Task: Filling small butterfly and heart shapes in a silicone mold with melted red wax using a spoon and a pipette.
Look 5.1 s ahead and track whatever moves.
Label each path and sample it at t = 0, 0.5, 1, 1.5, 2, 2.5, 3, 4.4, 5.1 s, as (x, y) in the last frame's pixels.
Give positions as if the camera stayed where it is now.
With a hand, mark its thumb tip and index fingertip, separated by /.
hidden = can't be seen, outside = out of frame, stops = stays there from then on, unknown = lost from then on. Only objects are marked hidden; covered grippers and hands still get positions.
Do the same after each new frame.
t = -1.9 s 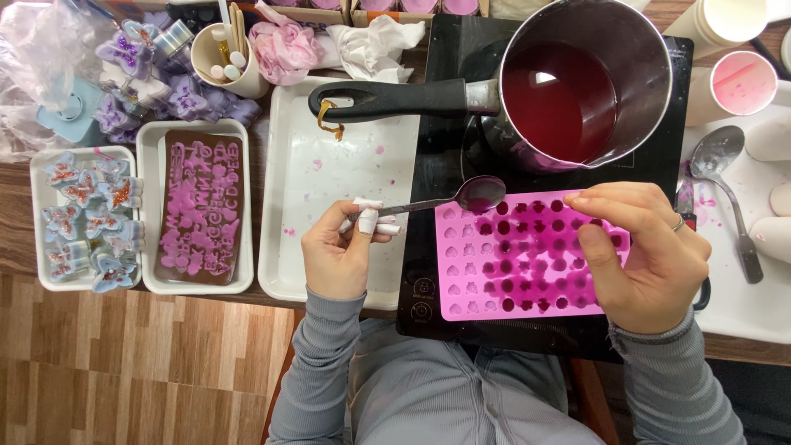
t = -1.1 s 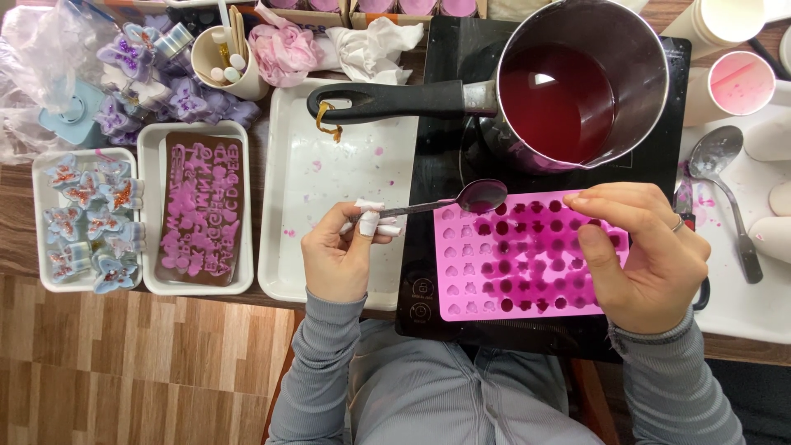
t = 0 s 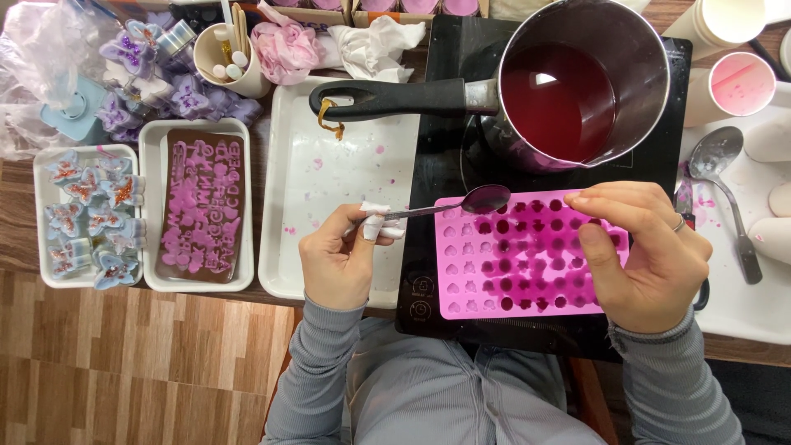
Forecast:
metal spoon with tissue-wrapped handle: (445, 208) (442, 203) (443, 204) (459, 213) (499, 127) (500, 112) (508, 117) (509, 124) (507, 136)
left hand: (373, 218)/(383, 209) (368, 216)/(376, 209) (361, 212)/(370, 206) (384, 212)/(393, 208) (425, 145)/(431, 141) (441, 123)/(446, 122) (461, 122)/(463, 112) (436, 136)/(442, 126) (430, 149)/(434, 136)
right hand: (583, 218)/(586, 200) (586, 219)/(588, 201) (600, 216)/(603, 200) (601, 223)/(608, 205) (637, 180)/(638, 161) (586, 127)/(586, 97) (573, 129)/(572, 90) (632, 119)/(640, 88) (636, 127)/(643, 98)

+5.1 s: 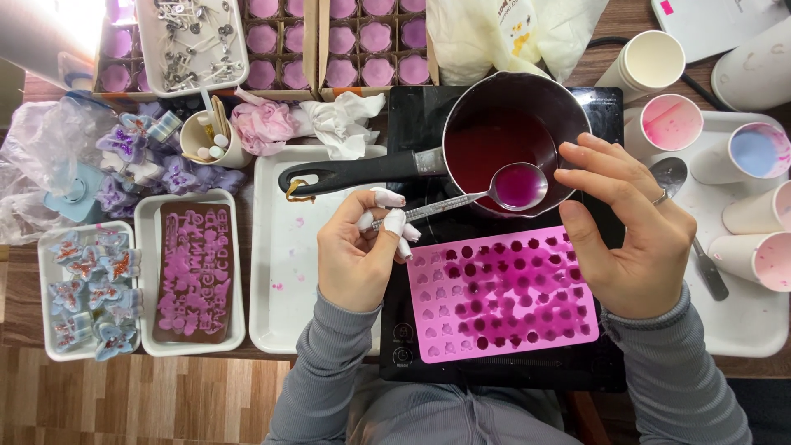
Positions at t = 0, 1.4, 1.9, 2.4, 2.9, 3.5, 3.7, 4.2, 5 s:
metal spoon with tissue-wrapped handle: (465, 199) (418, 291) (419, 289) (420, 286) (418, 285) stops
left hand: (397, 216)/(400, 203) (356, 305)/(361, 299) (361, 302)/(366, 296) (363, 297)/(370, 295) (363, 295)/(368, 292) (364, 295)/(368, 294) (362, 295)/(367, 293) (360, 295)/(367, 296) (353, 296)/(359, 292)
right hand: (564, 197)/(566, 173) (510, 264)/(506, 245) (507, 266)/(502, 247) (508, 266)/(505, 248) stops

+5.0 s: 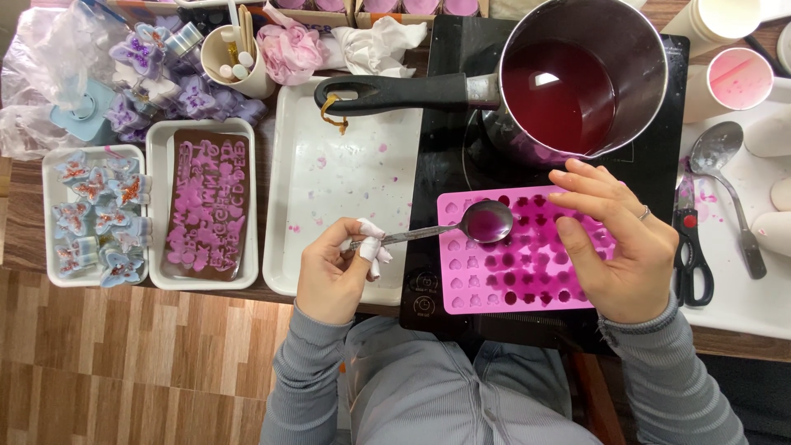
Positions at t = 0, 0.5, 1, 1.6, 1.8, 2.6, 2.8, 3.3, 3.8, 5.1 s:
metal spoon with tissue-wrapped handle: (439, 230) (444, 257) (446, 273) (447, 277) (447, 277) (446, 278) (446, 274) (450, 265) (464, 232) (511, 100)
left hand: (375, 240)/(380, 236) (379, 258)/(386, 257) (383, 270)/(391, 272) (386, 271)/(397, 275) (386, 272)/(398, 275) (383, 275)/(395, 276) (385, 270)/(396, 274) (384, 263)/(395, 263) (384, 233)/(395, 230) (470, 107)/(477, 86)
right hand: (559, 215)/(556, 193) (554, 218)/(550, 197) (546, 224)/(542, 203) (548, 224)/(544, 203) (550, 223)/(546, 202) (553, 223)/(551, 202) (554, 222)/(552, 201) (563, 218)/(560, 197) (594, 197)/(595, 173) (645, 118)/(646, 92)

